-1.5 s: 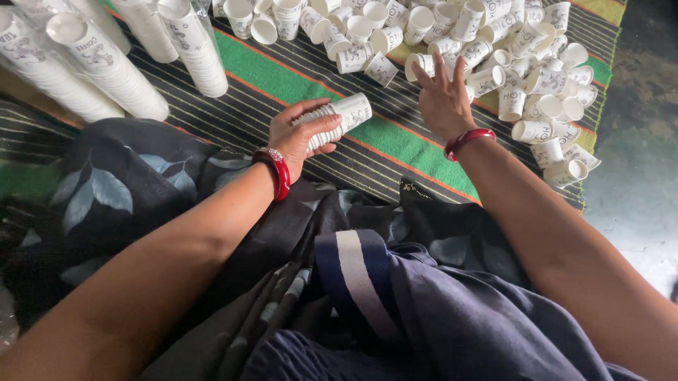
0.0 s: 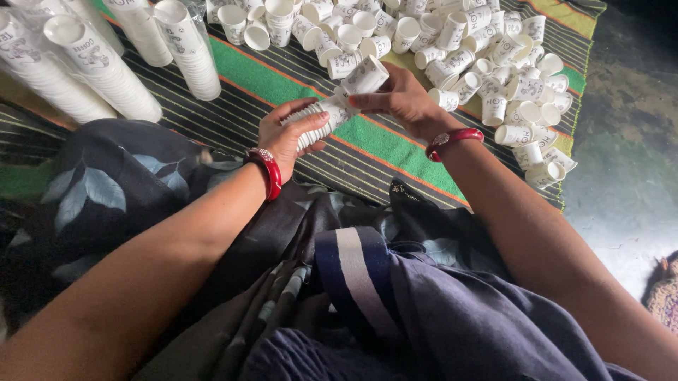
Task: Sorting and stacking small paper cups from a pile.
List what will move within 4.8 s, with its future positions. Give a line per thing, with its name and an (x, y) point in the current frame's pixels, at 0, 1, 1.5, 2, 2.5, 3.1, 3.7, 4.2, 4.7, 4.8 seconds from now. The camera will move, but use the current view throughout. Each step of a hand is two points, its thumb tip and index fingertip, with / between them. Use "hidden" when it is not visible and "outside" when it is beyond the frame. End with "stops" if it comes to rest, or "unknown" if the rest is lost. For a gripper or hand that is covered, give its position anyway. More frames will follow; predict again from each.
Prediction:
white printed paper cup: (366, 77) (347, 104) hidden hidden hidden hidden hidden hidden hidden hidden
white printed paper cup: (444, 99) (435, 110) (432, 114) (385, 84) (363, 99) (352, 92) (350, 94) stops
white printed paper cup: hidden hidden hidden hidden hidden hidden hidden hidden (419, 61) (410, 41)
white printed paper cup: (494, 109) (494, 109) (494, 109) (494, 109) (494, 109) (494, 109) (494, 109) (429, 111) (382, 117) (382, 117)
white printed paper cup: (514, 134) (514, 134) (514, 134) (514, 134) (514, 134) (514, 134) (514, 134) (456, 139) (456, 125) (456, 125)
left hand: (324, 116)/(317, 101) (323, 114)/(316, 101) (302, 102)/(302, 96) (311, 105)/(306, 97) (323, 114)/(318, 102) (317, 106)/(316, 98) (317, 108)/(314, 100) stops
right hand: (352, 103)/(353, 83) (373, 104)/(380, 69) (427, 131)/(422, 101) (373, 101)/(393, 58) (355, 122)/(346, 86) (513, 76)/(543, 62) (492, 124)/(520, 127) (439, 98)/(453, 107) (403, 92)/(413, 47) (389, 65)/(411, 40)

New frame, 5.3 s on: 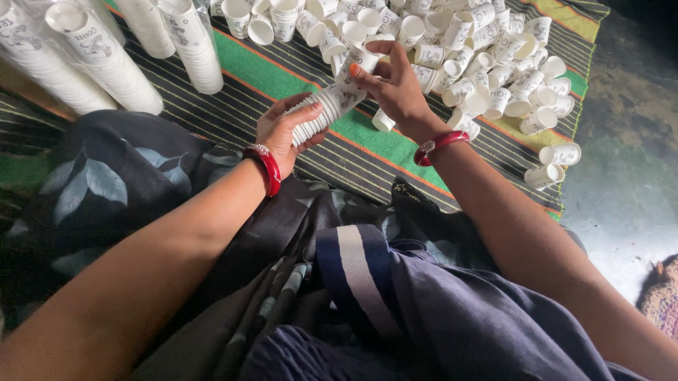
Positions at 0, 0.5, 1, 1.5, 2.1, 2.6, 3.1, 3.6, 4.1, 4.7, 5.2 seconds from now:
white printed paper cup: (358, 66) (352, 84) (343, 83) (343, 84) (342, 83) hidden hidden hidden hidden hidden hidden
white printed paper cup: (383, 120) (383, 120) (383, 120) (373, 122) (403, 42) (364, 62) (350, 81) (348, 85) (354, 84) hidden hidden
white printed paper cup: (464, 125) (464, 125) (464, 125) (464, 125) (464, 125) (464, 125) (455, 126) (451, 127) (425, 101) (384, 53) (368, 76)
right hand: (352, 72)/(364, 50) (353, 84)/(366, 84) (375, 107)/(377, 68) (363, 137)/(372, 98) (412, 32)/(406, 39) (357, 67)/(369, 43) (398, 43)/(398, 53) (442, 128)/(470, 103) (415, 93)/(434, 93) (381, 47)/(399, 29) (366, 76)/(372, 57)

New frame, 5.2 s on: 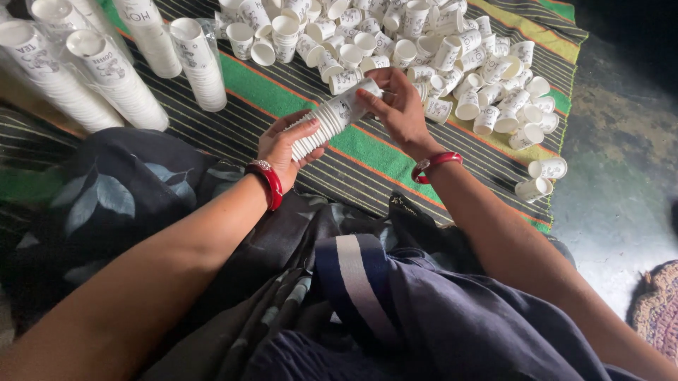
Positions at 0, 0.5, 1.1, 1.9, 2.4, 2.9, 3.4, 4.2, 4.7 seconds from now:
white printed paper cup: (362, 96) (349, 92) (350, 91) (350, 94) hidden hidden hidden hidden hidden
white printed paper cup: (438, 110) (438, 110) (438, 110) (415, 109) (374, 65) (353, 95) (346, 86) (348, 90) hidden
white printed paper cup: hidden (386, 113) (386, 113) (386, 113) (386, 113) (386, 113) (386, 113) (379, 98) (384, 91)
left hand: (315, 122)/(309, 113) (307, 118)/(311, 110) (308, 116)/(310, 108) (309, 117)/(311, 109) (313, 117)/(312, 108) (311, 117)/(310, 109) (304, 114)/(306, 105) (306, 115)/(306, 106) (314, 119)/(314, 111)
right hand: (362, 94)/(368, 76) (397, 79)/(378, 87) (433, 141)/(461, 86) (400, 114)/(413, 97) (387, 56)/(391, 60) (361, 87)/(369, 87) (378, 125)/(391, 82) (367, 108)/(389, 81) (378, 101)/(373, 73)

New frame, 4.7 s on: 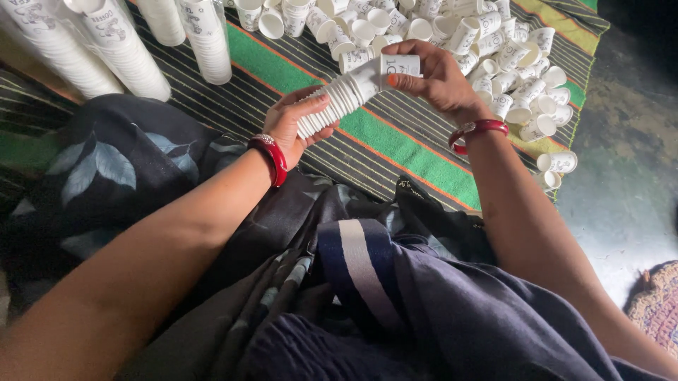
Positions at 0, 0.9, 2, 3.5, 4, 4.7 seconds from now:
white printed paper cup: (400, 69) (380, 72) (383, 75) hidden hidden hidden
white printed paper cup: hidden (448, 74) (452, 69) (391, 44) (373, 53) (377, 57)
right hand: (391, 81)/(387, 52) (427, 105)/(452, 66) (444, 81)/(461, 63) (393, 48)/(388, 21) (365, 68)/(365, 33) (486, 112)/(530, 93)

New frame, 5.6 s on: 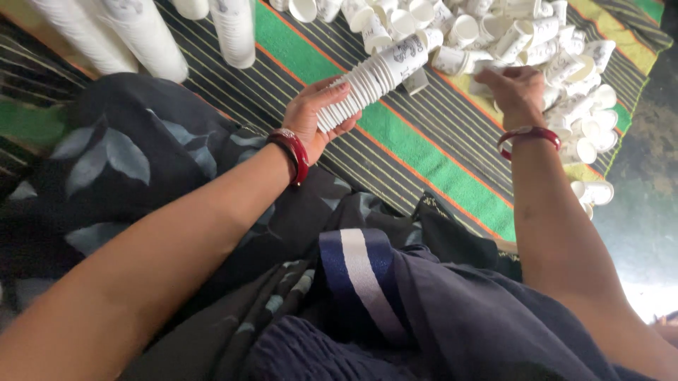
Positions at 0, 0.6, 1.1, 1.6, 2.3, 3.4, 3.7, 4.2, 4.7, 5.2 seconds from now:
stack of nested paper cups: (370, 81) (366, 80) (374, 85) (364, 72) stops
white printed paper cup: (487, 83) (438, 26) (421, 43) (394, 38) (393, 35) (394, 31) hidden hidden hidden hidden
white printed paper cup: hidden hidden hidden hidden hidden (432, 22) (421, 2) (401, 27) (399, 30) hidden
white printed paper cup: hidden hidden hidden hidden hidden (418, 90) (418, 90) (418, 90) (424, 84) (433, 28)
left hand: (343, 84)/(349, 79) (339, 86)/(339, 79) (346, 91)/(343, 82) (336, 85)/(338, 80) stops
right hand: (479, 77)/(501, 77) (441, 45)/(451, 14) (435, 49)/(440, 13) (426, 37)/(428, 25) (388, 83)/(409, 36) (413, 36)/(438, 21) outside (400, 29)/(406, 17) (410, 97)/(437, 60) (448, 21)/(447, 9)

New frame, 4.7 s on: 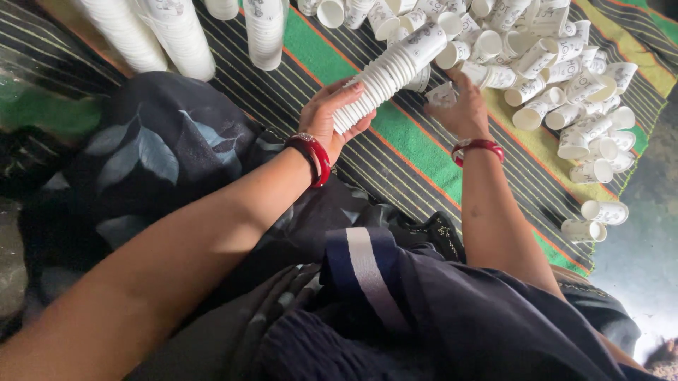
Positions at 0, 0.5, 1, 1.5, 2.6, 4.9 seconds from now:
stack of nested paper cups: (387, 77) (388, 82) (397, 82) (398, 81) (397, 98) (436, 82)
white printed paper cup: (442, 96) (459, 43) (440, 50) (441, 49) hidden hidden
white printed paper cup: (418, 79) (418, 79) (419, 88) (420, 93) (447, 72) hidden
left hand: (356, 87)/(356, 81) (360, 90)/(358, 84) (363, 91)/(365, 85) (364, 90)/(364, 85) (370, 103)/(362, 95) (100, 75)/(75, 45)
right hand: (427, 108)/(457, 73) (474, 38)/(473, 25) (431, 70)/(452, 45) (405, 100)/(437, 70) (451, 71)/(466, 67) (471, 30)/(429, 33)

